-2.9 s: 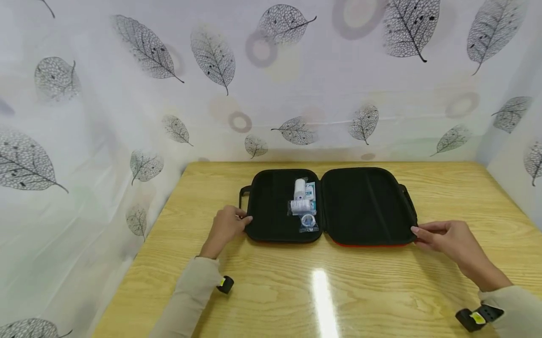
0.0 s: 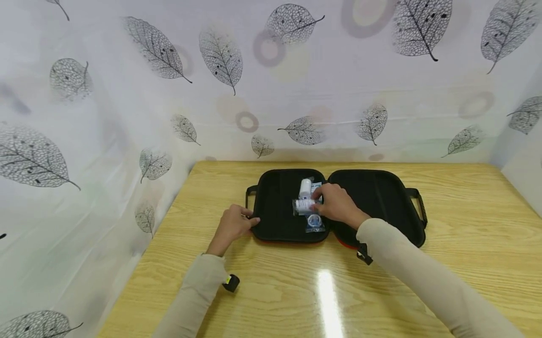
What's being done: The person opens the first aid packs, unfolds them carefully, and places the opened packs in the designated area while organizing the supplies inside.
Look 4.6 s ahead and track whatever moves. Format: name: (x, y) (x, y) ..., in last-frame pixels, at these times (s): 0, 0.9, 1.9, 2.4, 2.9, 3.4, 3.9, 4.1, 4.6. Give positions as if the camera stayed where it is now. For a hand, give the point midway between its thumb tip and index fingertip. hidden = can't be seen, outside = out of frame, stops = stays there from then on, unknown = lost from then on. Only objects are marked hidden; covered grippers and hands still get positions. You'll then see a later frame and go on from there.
wrapped bandage roll with printed label: (306, 206) (338, 189) (392, 185) (390, 185) (384, 187) (377, 189) (378, 189) (377, 189) (367, 189)
right hand: (310, 204) (345, 189) (399, 186) (398, 187) (392, 188) (384, 189) (387, 190) (389, 190) (380, 189)

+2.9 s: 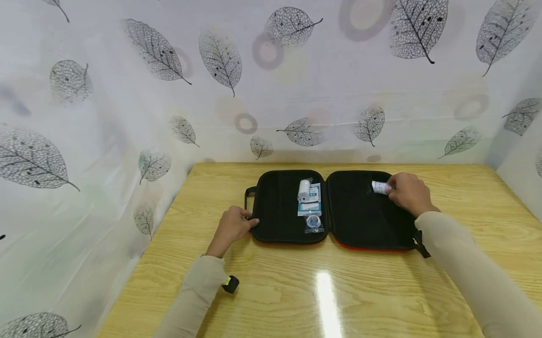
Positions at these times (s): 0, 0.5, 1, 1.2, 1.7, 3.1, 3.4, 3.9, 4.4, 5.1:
wrapped bandage roll with printed label: (382, 188) (375, 189) (377, 189) (375, 190) (365, 190) stops
tape roll in clear wrapper: (313, 222) (313, 222) (313, 222) (313, 222) (313, 222) (313, 222) (313, 222) (313, 222) (313, 222) (327, 208)
right hand: (389, 189) (382, 189) (385, 191) (387, 190) (378, 190) (341, 206) (325, 213) (311, 223) (312, 223) (327, 210)

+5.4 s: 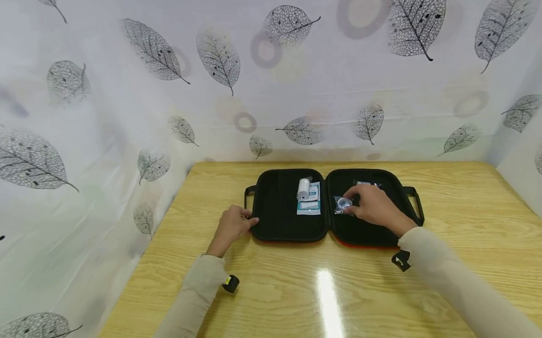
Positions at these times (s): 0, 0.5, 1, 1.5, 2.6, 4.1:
tape roll in clear wrapper: (344, 204) (372, 201) (390, 198) (393, 203) (387, 206) (372, 204)
right hand: (345, 206) (373, 203) (391, 200) (393, 205) (394, 207) (347, 188)

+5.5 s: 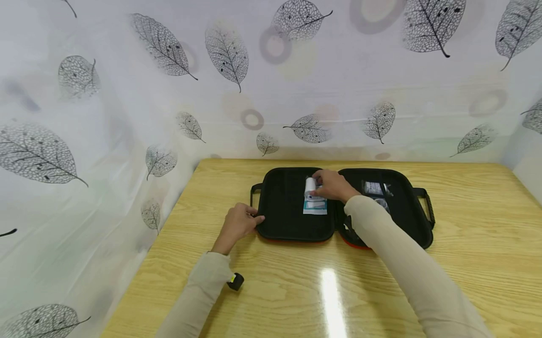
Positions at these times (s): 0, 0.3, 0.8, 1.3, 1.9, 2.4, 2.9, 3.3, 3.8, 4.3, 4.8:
wrapped white gauze roll: (310, 187) (311, 186) (322, 185) (353, 195) (399, 209) (407, 218) (399, 221) (403, 221) (397, 221) (383, 221) (383, 221)
right hand: (312, 185) (313, 185) (324, 185) (355, 195) (401, 209) (409, 219) (400, 223) (407, 220) (401, 223) (396, 225) (406, 215)

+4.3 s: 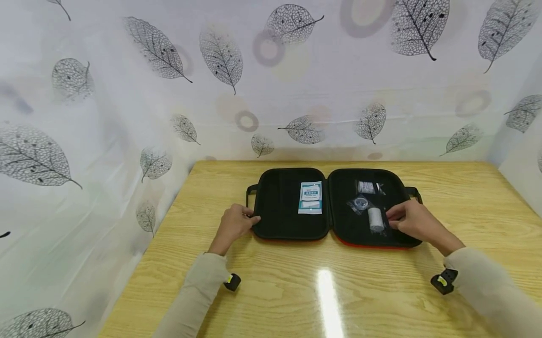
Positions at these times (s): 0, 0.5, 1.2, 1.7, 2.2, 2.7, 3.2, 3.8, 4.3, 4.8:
small white and blue wipe packet: (311, 193) (311, 193) (311, 193) (311, 193) (312, 192) (311, 192) (294, 185) (271, 182) (279, 186) (294, 186)
left hand: (258, 217) (257, 217) (271, 198) (297, 197) (307, 201) (305, 200) (287, 187) (263, 185) (271, 188) (279, 186)
right hand: (388, 223) (398, 212) (416, 215) stops

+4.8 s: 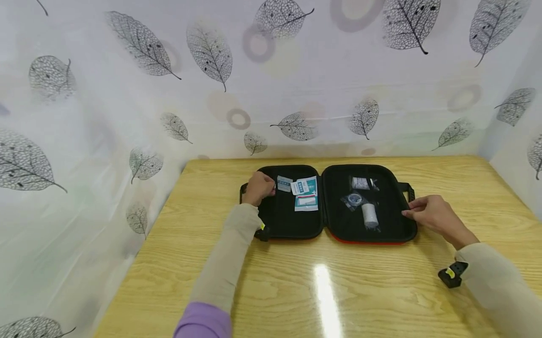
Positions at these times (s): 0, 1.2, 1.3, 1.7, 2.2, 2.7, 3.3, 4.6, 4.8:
small white and teal wipe packet: (300, 187) (300, 187) (300, 187) (303, 189) (306, 191) (296, 184) (265, 191) (284, 197) (284, 197)
left hand: (273, 184) (289, 186) (291, 186) (297, 189) (297, 189) (288, 178) (258, 184) (273, 190) (272, 187)

